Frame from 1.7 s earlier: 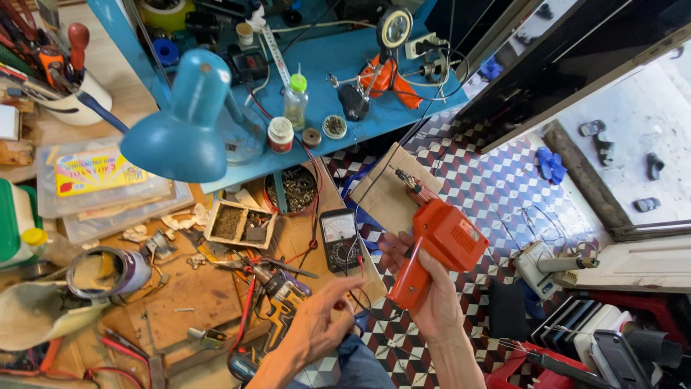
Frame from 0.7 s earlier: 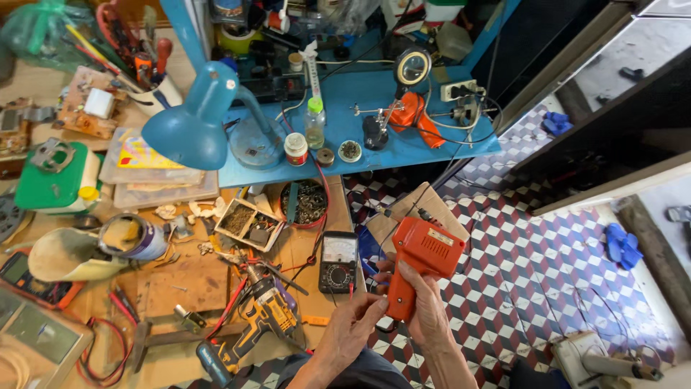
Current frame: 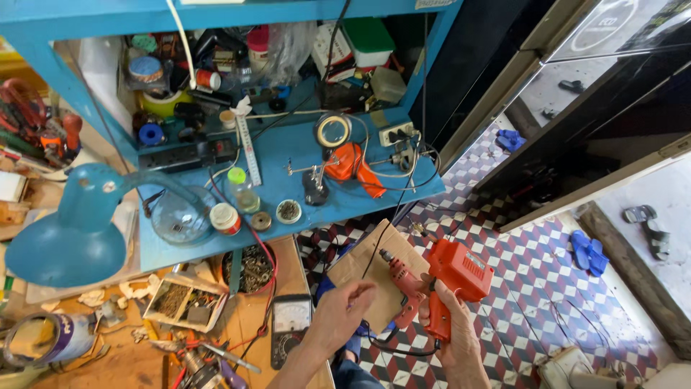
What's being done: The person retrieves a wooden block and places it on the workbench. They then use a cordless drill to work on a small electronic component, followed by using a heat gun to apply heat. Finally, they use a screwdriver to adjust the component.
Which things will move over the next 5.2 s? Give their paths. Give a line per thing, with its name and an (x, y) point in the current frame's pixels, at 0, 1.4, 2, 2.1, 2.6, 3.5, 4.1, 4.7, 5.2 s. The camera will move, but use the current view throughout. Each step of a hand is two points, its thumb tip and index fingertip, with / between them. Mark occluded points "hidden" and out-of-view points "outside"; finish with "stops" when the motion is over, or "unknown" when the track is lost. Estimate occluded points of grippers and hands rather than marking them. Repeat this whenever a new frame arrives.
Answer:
orange soldering gun: (456, 277) (517, 196) (521, 199) (523, 199) (526, 202) (555, 231) (539, 152) (359, 101) (316, 125)
black power plug with cord: (395, 135) hidden (417, 132) (417, 133) (406, 77) (494, 183) hidden hidden hidden
left hand: (369, 294)/(369, 287) (412, 136)/(413, 138) (406, 137)/(408, 137) (404, 138)/(405, 137) (391, 103)/(399, 91) (478, 199)/(473, 200) (307, 29)/(308, 51) (322, 256)/(314, 249) unknown
right hand: (442, 285)/(430, 278) (502, 194)/(493, 192) (505, 197)/(492, 197) (506, 197)/(493, 197) (505, 205)/(498, 205) (519, 235)/(516, 228) (513, 160)/(503, 157) (364, 102)/(359, 111) (324, 124)/(324, 130)

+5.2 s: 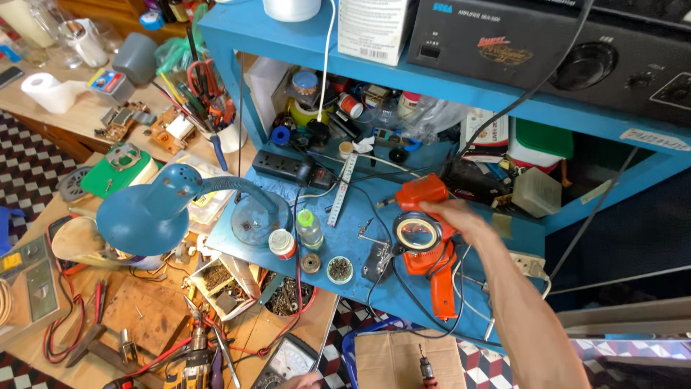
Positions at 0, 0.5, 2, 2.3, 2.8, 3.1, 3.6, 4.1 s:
orange soldering gun: (423, 196) (454, 185) (454, 185) (454, 185) hidden hidden hidden hidden
small circuit board component with metal cylinder: hidden hidden (76, 285) (105, 275) (120, 268) (120, 265) (120, 267) (115, 264)

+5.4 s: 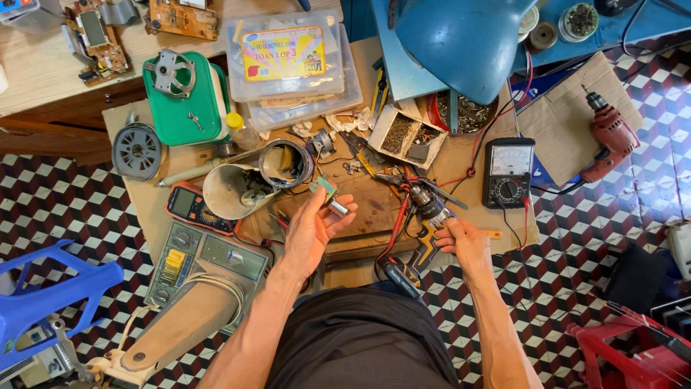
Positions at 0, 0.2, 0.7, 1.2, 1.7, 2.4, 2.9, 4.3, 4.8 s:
small circuit board component with metal cylinder: (329, 196) (327, 198) (334, 207) (339, 206) (341, 206) (298, 203) (339, 220) (349, 204) (349, 207)
purple-handled screwdriver: hidden hidden hidden hidden hidden hidden (456, 203) (421, 234) (410, 233)
left hand: (317, 190)/(332, 191) (314, 189)/(337, 189) (321, 190)/(356, 190) (324, 188)/(358, 187) (329, 196)/(348, 199) (303, 218)/(301, 202) (341, 230)/(341, 208) (338, 215)/(349, 194) (339, 215)/(351, 196)
right hand: (453, 220)/(444, 224) (467, 233)/(458, 236) (449, 251)/(443, 257) (447, 249)/(441, 253) (456, 247)/(449, 251) (469, 222)/(470, 223) (455, 210)/(451, 209) (449, 241)/(440, 232) (434, 239)/(425, 231)

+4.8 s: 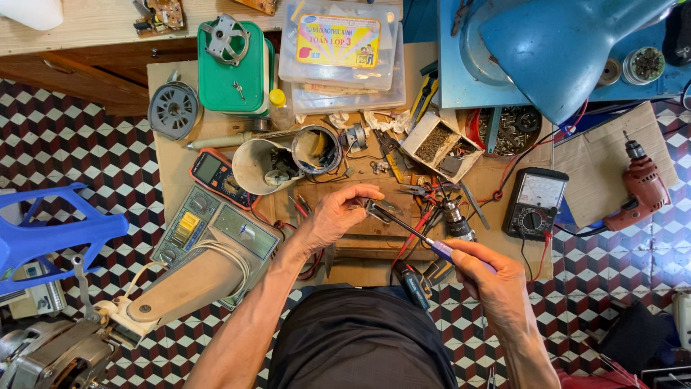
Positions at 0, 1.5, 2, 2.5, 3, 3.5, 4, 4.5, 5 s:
purple-handled screwdriver: (432, 244) (449, 251) (388, 211) (391, 253) (447, 204) (434, 212) (422, 233) (434, 285) (417, 244)
left hand: (363, 214)/(378, 197) (375, 211)/(370, 202) (381, 180)/(391, 184) (405, 160)/(409, 163) (398, 206)/(398, 196) (391, 214)/(390, 205) (407, 239)/(412, 226) (401, 273)/(397, 272) (374, 216)/(366, 193)
right hand: (456, 254)/(447, 245) (468, 273)/(451, 259) (384, 226)/(389, 218) (405, 249)/(406, 256) (460, 220)/(452, 200) (455, 222)/(446, 208) (442, 233)/(432, 241) (438, 292)/(435, 288) (423, 254)/(419, 247)

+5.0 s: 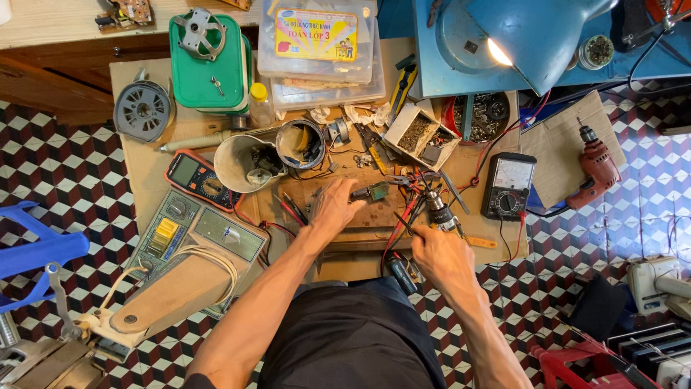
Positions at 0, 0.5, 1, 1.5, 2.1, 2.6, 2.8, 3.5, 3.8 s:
small circuit board component with metal cylinder: (371, 192) (370, 195) (404, 208) (397, 208) (400, 209) (406, 210) (407, 209) (356, 184) (359, 186)
purple-handled screwdriver: (411, 228) (401, 234) (434, 199) (415, 207) (420, 206) (432, 207) (433, 204) (403, 267) (402, 262)
left hand: (366, 205)/(357, 183) (363, 202)/(359, 192) (391, 217)/(394, 200) (371, 189)/(394, 190) (377, 190)/(396, 192) (392, 189)/(410, 190) (392, 186)/(410, 189) (330, 154)/(360, 175) (326, 152)/(362, 179)
right hand: (419, 236)/(413, 231) (407, 237)/(407, 231) (420, 221)/(424, 200) (395, 225)/(417, 211) (395, 221)/(412, 215) (407, 220)/(412, 212) (408, 218)/(413, 209) (407, 285)/(406, 263) (403, 277)/(403, 258)

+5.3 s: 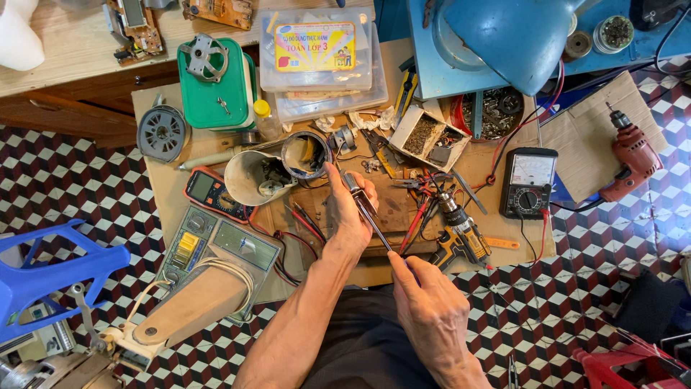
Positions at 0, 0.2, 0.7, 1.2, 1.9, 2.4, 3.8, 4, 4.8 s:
small circuit board component with metal cylinder: (357, 193) (355, 193) (362, 189) (368, 193) (365, 189) (367, 186) (359, 191) (364, 192) (398, 204)
purple-handled screwdriver: (389, 250) (395, 265) (398, 265) (401, 268) (407, 265) (401, 265) (404, 265) (410, 267) (432, 203)
left hand: (324, 165)/(358, 184) (325, 164)/(356, 186) (331, 156)/(361, 182) (333, 157)/(368, 183) (334, 154)/(368, 174) (330, 153)/(365, 170) (342, 157)/(363, 182) (346, 159)/(365, 183) (374, 169)/(389, 175)
right hand: (397, 277)/(394, 252) (394, 275)/(397, 254) (403, 269)/(395, 262) (398, 278)/(401, 261) (410, 273)/(404, 264) (404, 274)/(400, 255) (406, 281)/(412, 258) (409, 282)/(415, 257) (413, 214)/(428, 190)

